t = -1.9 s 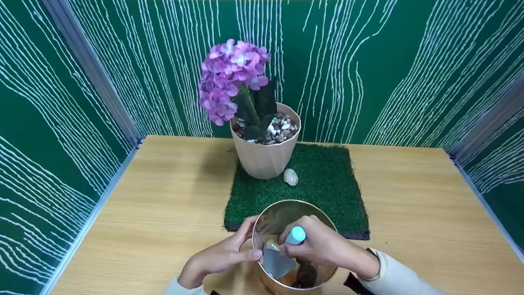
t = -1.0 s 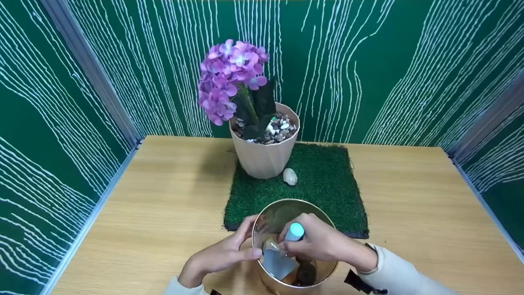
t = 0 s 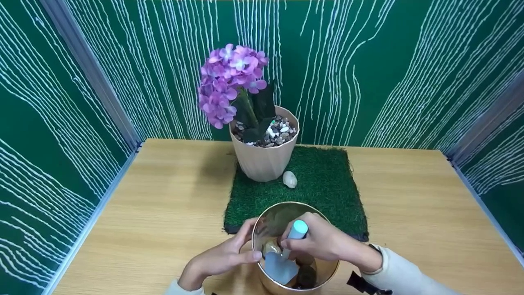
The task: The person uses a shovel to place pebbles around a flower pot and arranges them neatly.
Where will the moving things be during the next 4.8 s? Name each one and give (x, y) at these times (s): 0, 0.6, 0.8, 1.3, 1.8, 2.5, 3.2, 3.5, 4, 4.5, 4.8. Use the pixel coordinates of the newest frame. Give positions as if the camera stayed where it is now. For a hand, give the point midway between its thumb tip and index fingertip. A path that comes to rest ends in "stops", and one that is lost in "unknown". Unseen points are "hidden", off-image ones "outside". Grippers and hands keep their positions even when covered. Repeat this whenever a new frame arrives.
light blue shovel: (286, 255) (295, 253) (299, 252) (303, 248) (308, 245) (317, 222) (322, 202) (324, 194) (328, 183) (334, 171) (333, 171)
small white pebble: hidden (278, 284) (280, 284) (281, 282) (282, 279) (287, 250) (288, 222) (290, 211) (293, 196) (300, 175) (301, 172)
right hand: (293, 246) (304, 241) (309, 237) (318, 228) (327, 222) (337, 201) (347, 182) (350, 175) (355, 166) (361, 156) (357, 159)

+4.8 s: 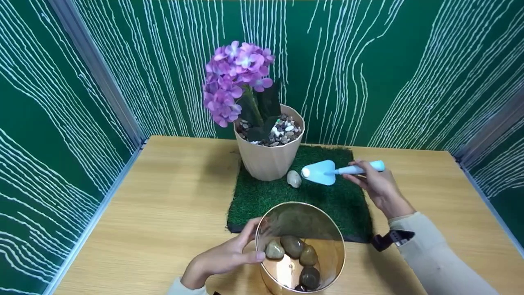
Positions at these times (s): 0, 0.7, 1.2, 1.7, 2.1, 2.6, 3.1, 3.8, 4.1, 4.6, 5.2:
small white pebble: (306, 172) (302, 174) (303, 175) (307, 177) (308, 178) (312, 177) (317, 174) (310, 181) stops
right hand: (364, 159) (349, 166) (351, 167) (354, 166) (354, 166) (360, 165) (367, 164) (369, 160) (373, 159) stops

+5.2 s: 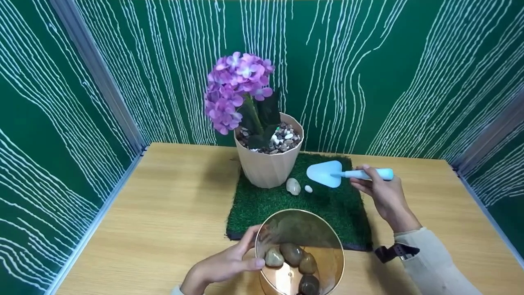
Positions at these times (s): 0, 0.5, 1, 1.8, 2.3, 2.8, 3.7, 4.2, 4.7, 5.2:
light blue shovel: (345, 174) (339, 176) (336, 184) (309, 224) (296, 236) (290, 240) (289, 251) (290, 260) stops
large grey-tan pebble: (274, 258) (274, 258) (274, 258) (274, 258) (274, 258) (274, 258) (271, 276) (274, 281) (274, 283) (278, 286)
right hand: (371, 164) (368, 164) (365, 172) (325, 214) (302, 231) (296, 239) (294, 248) (294, 252) (295, 258) (297, 253)

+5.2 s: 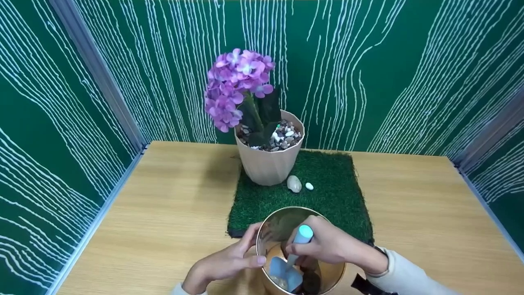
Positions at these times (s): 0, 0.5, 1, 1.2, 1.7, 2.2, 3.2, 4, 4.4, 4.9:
light blue shovel: (292, 260) (301, 257) (310, 254) (312, 252) (316, 250) (322, 237) (338, 192) (329, 188) (319, 194) (311, 194)
large grey-tan pebble: (279, 283) (284, 284) (288, 281) (289, 280) (289, 278) (292, 260) (302, 203) (297, 189) (288, 195) (284, 193)
right hand: (298, 250) (309, 245) (324, 234) (330, 230) (335, 227) (344, 213) (365, 176) (352, 176) (338, 184) (332, 186)

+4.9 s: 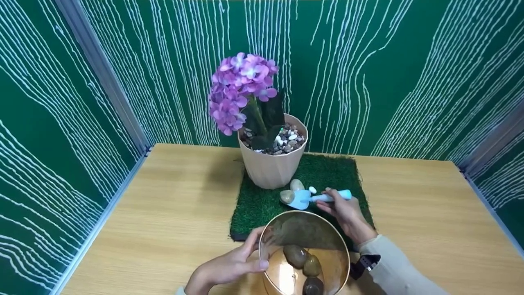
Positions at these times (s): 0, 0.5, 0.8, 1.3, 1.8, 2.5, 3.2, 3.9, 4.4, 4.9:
light blue shovel: (314, 198) (312, 198) (311, 199) (318, 202) (338, 192) (343, 198) (329, 220) (316, 240) (306, 251) (303, 261)
right hand: (335, 191) (331, 190) (331, 191) (340, 194) (365, 182) (374, 186) (355, 204) (332, 229) (314, 246) (307, 258)

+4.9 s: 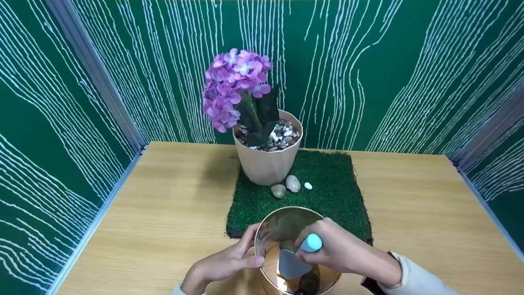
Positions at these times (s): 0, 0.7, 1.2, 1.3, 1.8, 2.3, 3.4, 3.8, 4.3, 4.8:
light blue shovel: (299, 256) (298, 266) (298, 266) (298, 265) (300, 269) (301, 269) (307, 265) (307, 264) (308, 258) (312, 252)
right hand: (303, 252) (303, 264) (304, 263) (304, 262) (307, 268) (305, 266) (314, 260) (314, 257) (320, 243) (330, 232)

